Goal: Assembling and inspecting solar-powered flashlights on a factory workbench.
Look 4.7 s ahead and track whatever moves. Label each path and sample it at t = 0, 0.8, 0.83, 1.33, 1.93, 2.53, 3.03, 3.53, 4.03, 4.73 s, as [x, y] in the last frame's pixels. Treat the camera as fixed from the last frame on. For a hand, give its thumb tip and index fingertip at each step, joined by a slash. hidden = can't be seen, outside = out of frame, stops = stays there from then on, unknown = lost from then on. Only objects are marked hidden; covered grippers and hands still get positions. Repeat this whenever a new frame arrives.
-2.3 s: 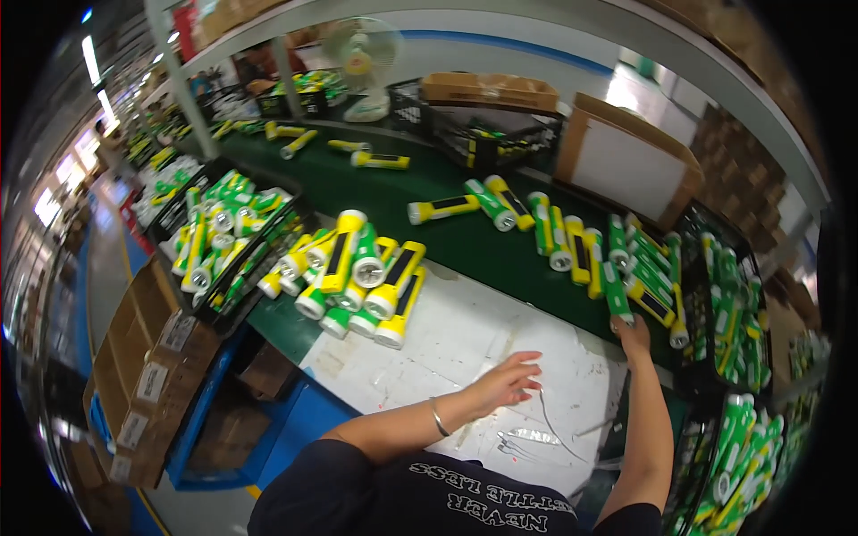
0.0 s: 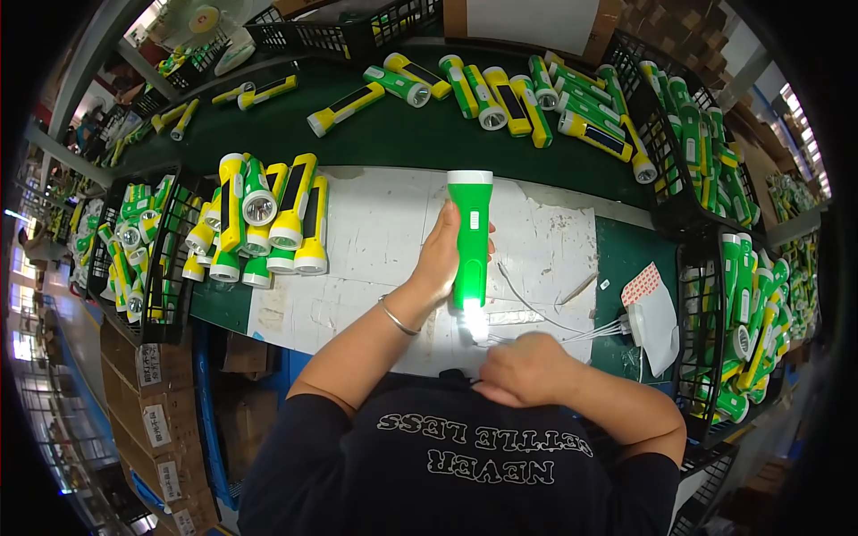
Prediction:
green and yellow solar flashlight: [471, 244] [480, 269] [478, 271] [467, 259] [499, 255] [532, 215] [723, 154] hidden hidden hidden
green and yellow solar flashlight: [597, 137] [597, 137] [597, 137] [597, 137] [597, 137] [597, 137] [597, 137] [591, 134] [588, 136] [475, 264]
white charging cable: [526, 306] [528, 300] [528, 300] [529, 297] [542, 293] [528, 314] [528, 314] [528, 314] [528, 314] hidden
left hand: [447, 205]/[479, 218] [431, 297]/[440, 260] [434, 301]/[442, 263] [477, 286]/[467, 250] [493, 282]/[487, 236] [513, 237]/[504, 201] [483, 229]/[488, 208] [476, 226]/[484, 213] [475, 229]/[482, 219] [486, 231]/[499, 231]
right hand: [482, 387]/[497, 378] [550, 290]/[549, 234] [547, 291]/[546, 235] [507, 275]/[513, 264] [519, 266]/[518, 265] [557, 262]/[555, 253] [723, 168]/[732, 181] [578, 160]/[590, 134] [608, 157]/[616, 134] [510, 277]/[516, 273]

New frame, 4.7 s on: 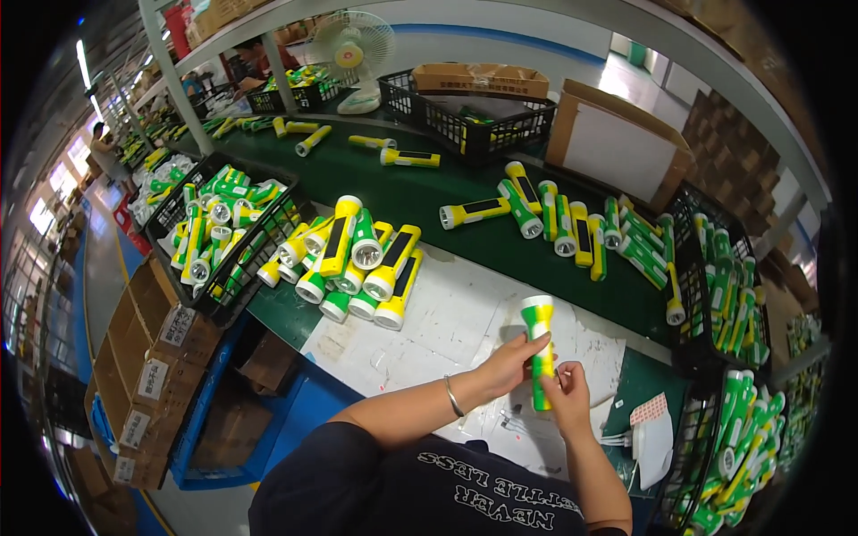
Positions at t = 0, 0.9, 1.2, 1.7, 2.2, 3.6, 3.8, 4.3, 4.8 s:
green and yellow solar flashlight: [540, 352] [551, 413] [549, 408] [554, 392] [536, 400] [527, 400] [522, 400] [516, 367] [551, 372]
white charging cable: hidden [572, 428] [569, 422] [565, 414] [560, 414] hidden hidden [560, 391] [574, 399]
left hand: [540, 336]/[548, 339] [540, 362]/[555, 381] [541, 362]/[551, 386] [554, 361]/[557, 362] [540, 362]/[546, 365] [478, 405]/[490, 377] [482, 413]/[496, 382] [511, 387]/[504, 356] [530, 389]/[532, 354]
right hand: [548, 377]/[553, 375] [565, 427]/[560, 424] [566, 428]/[561, 425] [546, 415]/[555, 411] [513, 438]/[542, 439] [568, 431]/[585, 380] [558, 430]/[574, 378] [547, 380]/[549, 378] [557, 386]/[558, 392]

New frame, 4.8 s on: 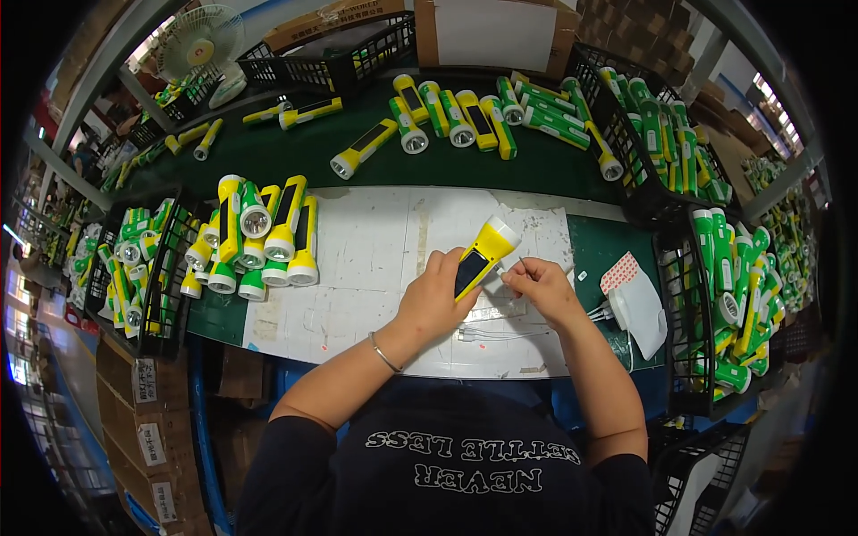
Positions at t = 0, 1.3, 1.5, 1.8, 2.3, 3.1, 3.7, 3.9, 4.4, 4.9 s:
green and yellow solar flashlight: [477, 264] [440, 234] [516, 186] [686, 131] hidden hidden hidden hidden hidden hidden
large bunch of green and yellow flashlights: [446, 115] [446, 115] [446, 115] [446, 115] [446, 115] [455, 116] [452, 116] [446, 113] [447, 148] [420, 197]
left hand: [475, 293]/[462, 255] [452, 247]/[444, 230] [455, 249]/[454, 222] [438, 252]/[437, 233] [388, 194]/[373, 167] [405, 80]/[415, 92] [414, 79]/[425, 89] [420, 88]/[433, 95] [417, 106]/[420, 112] [377, 171]/[384, 173]
right hand: [503, 280]/[508, 286] [480, 293]/[497, 267] [527, 238]/[535, 234] [672, 137]/[687, 154] [571, 177]/[575, 156] [511, 107]/[517, 111] [469, 105]/[492, 92] [471, 111]/[480, 99] [479, 139]/[484, 120] [445, 194]/[463, 151]

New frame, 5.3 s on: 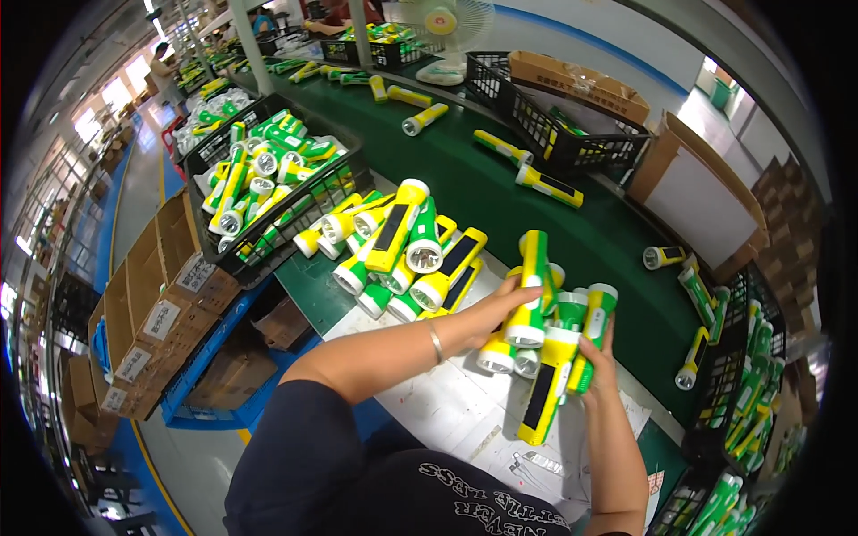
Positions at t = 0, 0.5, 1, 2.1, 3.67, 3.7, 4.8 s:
large bunch of green and yellow flashlights: [547, 335] [506, 335] [523, 350] [561, 388] stops
green and yellow solar flashlight: [693, 358] [693, 358] [693, 358] [681, 334] [597, 393] stops
green and yellow solar flashlight: [665, 256] [665, 256] [665, 256] [681, 299] [612, 414] stops
bunch of three green and yellow flashlights: [702, 295] [702, 295] [702, 295] [702, 295] [681, 292] [681, 299] hidden
left hand: [539, 290]/[535, 281] [491, 318]/[480, 280] [492, 409]/[512, 355] [660, 289]/[691, 268] [659, 302]/[645, 279] [658, 300]/[644, 282] unknown
right hand: [577, 342]/[607, 309] [533, 346]/[569, 332] [553, 374]/[588, 359] [678, 321]/[684, 318] [682, 323]/[684, 326] [678, 315]/[678, 318] outside

